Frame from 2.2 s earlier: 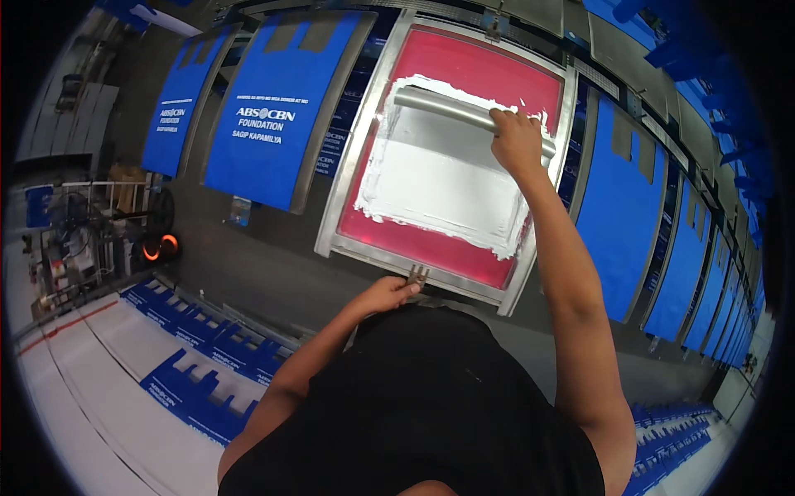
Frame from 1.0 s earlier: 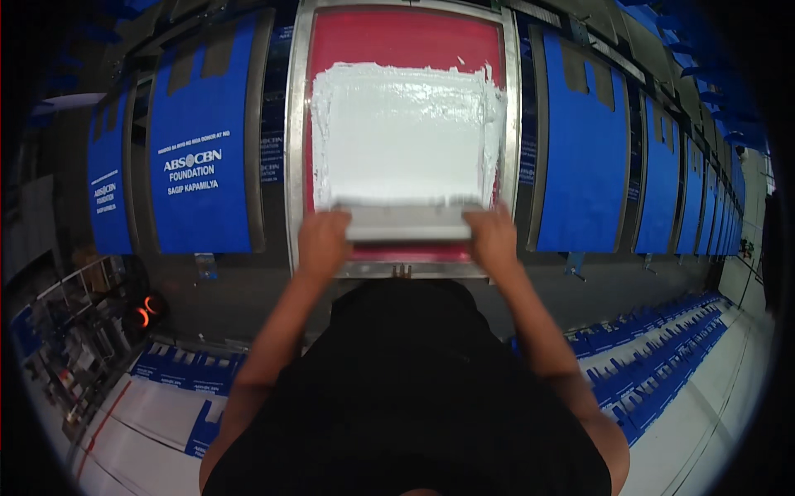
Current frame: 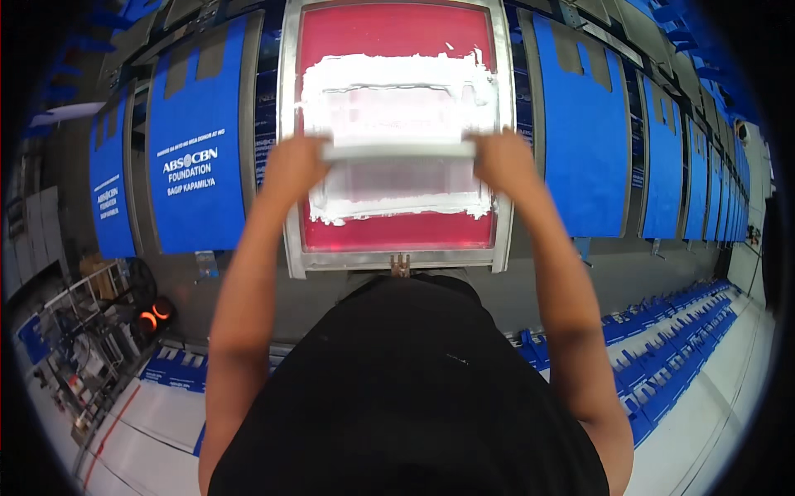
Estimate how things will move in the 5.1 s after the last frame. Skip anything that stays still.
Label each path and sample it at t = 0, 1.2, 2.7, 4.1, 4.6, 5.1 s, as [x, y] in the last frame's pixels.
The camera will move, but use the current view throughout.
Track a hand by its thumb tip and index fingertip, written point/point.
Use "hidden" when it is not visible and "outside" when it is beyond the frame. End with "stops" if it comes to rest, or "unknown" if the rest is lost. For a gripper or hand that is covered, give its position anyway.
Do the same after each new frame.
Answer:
metal-handled squeegee: [400, 154] [381, 53] [408, 171] [587, 181] [581, 210] [592, 128]
aluminium screen printing frame with pink mesh: [397, 129] [396, 132] [402, 118] [580, 155] stops
left hand: [333, 164]/[329, 146] [407, 280]/[408, 294] [282, 197]/[275, 188] [512, 186]/[485, 178] [558, 214]/[552, 191] [555, 135]/[560, 117]
right hand: [486, 162]/[467, 146] [447, 54]/[429, 36] [484, 175]/[485, 163] [630, 195]/[626, 181] [628, 216]/[626, 200] [621, 147]/[617, 137]

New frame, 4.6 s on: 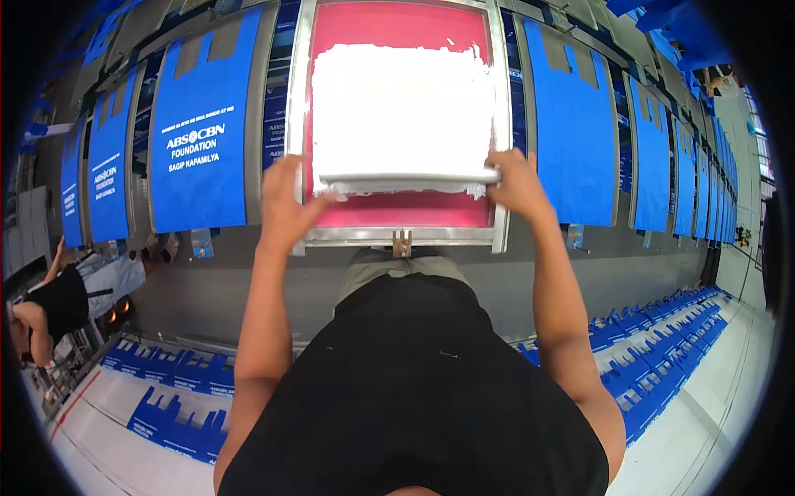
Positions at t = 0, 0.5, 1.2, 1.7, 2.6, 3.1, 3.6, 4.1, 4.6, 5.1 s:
metal-handled squeegee: [407, 182] [400, 78] [406, 214] [404, 144] [400, 111] [406, 185] [391, 32] [388, 34] [410, 204] [406, 164]
left hand: [326, 185]/[309, 160] [337, 100]/[340, 79] [345, 220]/[348, 203] [336, 157]/[337, 138] [337, 138]/[342, 124] [341, 190]/[347, 173] [342, 104]/[322, 92] [407, 261]/[404, 276] [411, 254]/[407, 274] [357, 227]/[345, 231]
right hand: [493, 184]/[487, 163] [468, 95]/[459, 83] [479, 213]/[466, 196] [482, 150]/[464, 133] [472, 136]/[458, 122] [479, 187]/[464, 171] [478, 43]/[458, 31] [442, 39]/[424, 25] [452, 206]/[435, 187] [479, 174]/[481, 158]

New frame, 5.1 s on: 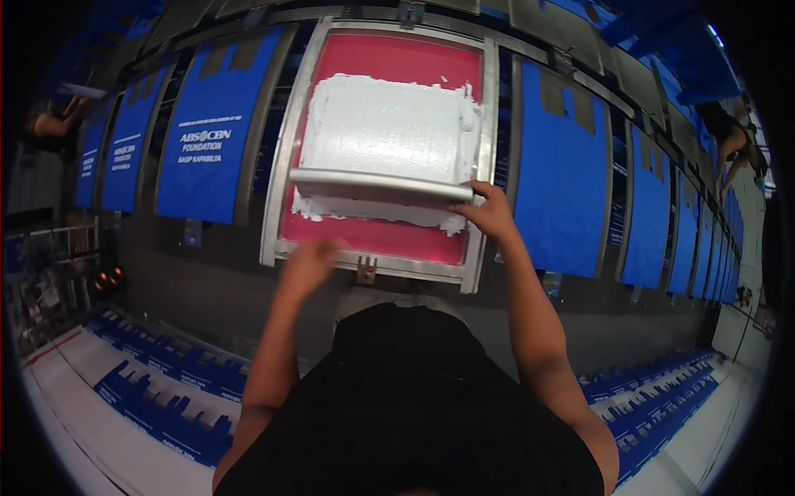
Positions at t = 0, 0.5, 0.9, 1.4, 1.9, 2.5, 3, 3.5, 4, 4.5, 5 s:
metal-handled squeegee: [383, 192] [422, 186] [562, 217] [557, 206] [553, 203] [558, 206] [556, 213] [557, 211] [554, 249] [561, 158] [562, 262]
aluminium screen printing frame with pink mesh: [388, 146] [419, 158] [558, 188] [549, 189] stops
left hand: [329, 246]/[320, 249] [293, 194]/[286, 186] [476, 211]/[456, 195] [485, 211]/[471, 197] [469, 206]/[452, 197] [474, 203]/[454, 193] [467, 209]/[451, 198] [474, 206]/[453, 195] [531, 247]/[531, 225] [517, 162]/[526, 145] [520, 266]/[528, 248]
right hand: [452, 208]/[457, 192] [500, 202]/[500, 192] [609, 236]/[607, 224] [606, 223]/[604, 211] [603, 220]/[600, 209] [604, 223]/[601, 212] [604, 226]/[601, 216] [603, 228]/[602, 217] [602, 261]/[600, 251] [595, 180]/[591, 169] [597, 273]/[592, 258]

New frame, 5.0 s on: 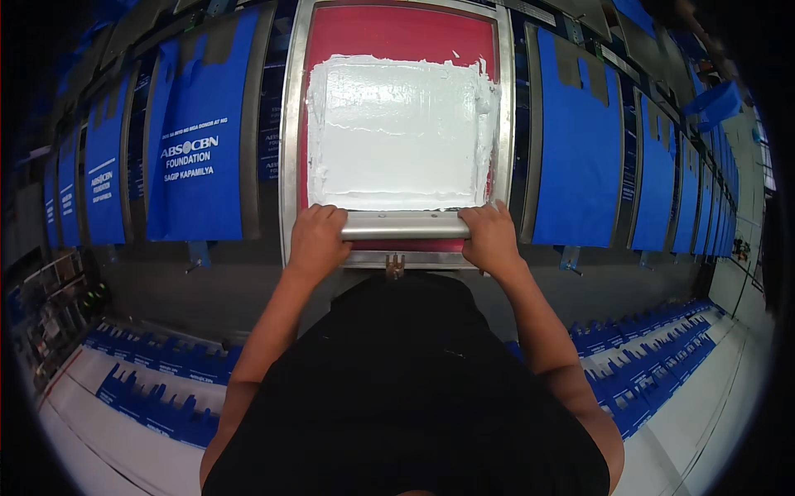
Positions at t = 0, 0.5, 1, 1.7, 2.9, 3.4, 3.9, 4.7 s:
metal-handled squeegee: [404, 226] [402, 103] [402, 147] [403, 94] [394, 59] [393, 138] [421, 161] [405, 136]
left hand: [339, 237]/[343, 214] [340, 115]/[340, 102] [340, 155]/[341, 139] [346, 105]/[339, 91] [397, 280]/[395, 286] [405, 281]/[402, 300] [396, 270]/[392, 286] [337, 153]/[342, 131]
right hand: [475, 236]/[463, 217] [471, 123]/[460, 105] [472, 160]/[463, 142] [472, 112]/[459, 97] [460, 68]/[446, 49] [455, 155]/[432, 131] [470, 176]/[453, 158] [476, 152]/[467, 134]

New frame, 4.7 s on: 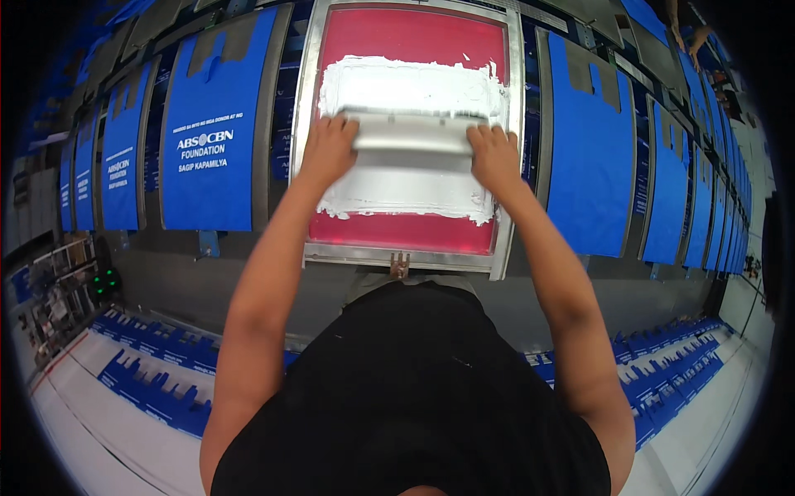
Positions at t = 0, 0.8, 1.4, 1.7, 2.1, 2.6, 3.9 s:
metal-handled squeegee: [414, 134] [405, 115] [406, 132] [407, 69] [404, 53] [402, 117] [511, 186]
aluminium screen printing frame with pink mesh: [410, 134] [410, 134] [410, 134] [410, 134] [405, 134] [408, 131] [489, 142]
left hand: [345, 150]/[351, 128] [343, 126]/[343, 107] [341, 141]/[344, 122] [351, 74]/[342, 53] [397, 281]/[390, 292] [410, 279]/[407, 300] [366, 201]/[350, 186]
right hand: [485, 151]/[475, 133] [479, 128]/[468, 114] [479, 149]/[468, 135] [489, 76]/[472, 58] [478, 67]/[465, 50] [465, 139]/[443, 116] [579, 204]/[576, 188]

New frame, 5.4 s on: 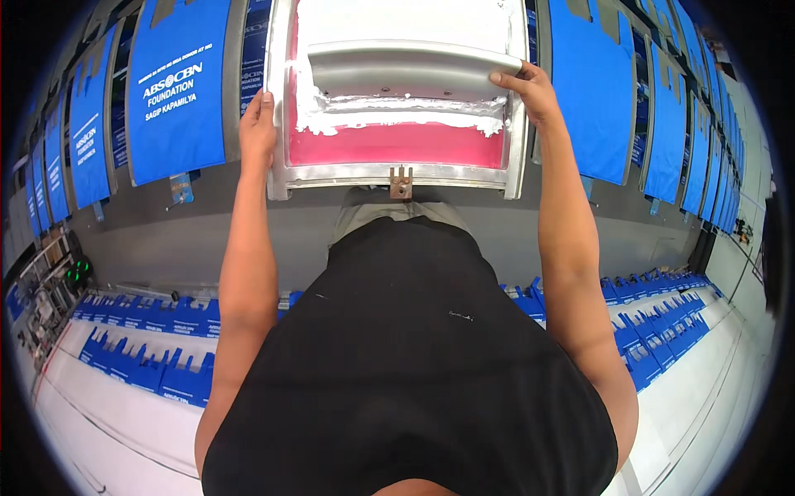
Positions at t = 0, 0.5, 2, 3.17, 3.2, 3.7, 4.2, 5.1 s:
metal-handled squeegee: [414, 69] [422, 94] [404, 67] [406, 93] [405, 70] [407, 127] outside [393, 64]
left hand: [268, 93]/[265, 91] [301, 103]/[275, 83] [334, 82]/[336, 66] [333, 97]/[338, 81] [332, 76]/[336, 61] [328, 130]/[338, 108] outside [407, 191]/[407, 209]
right hand: [491, 78]/[493, 63] [503, 109]/[505, 89] [484, 84]/[469, 64] [485, 102]/[472, 84] [484, 84]/[471, 67] [486, 133]/[471, 113] outside [460, 76]/[434, 53]

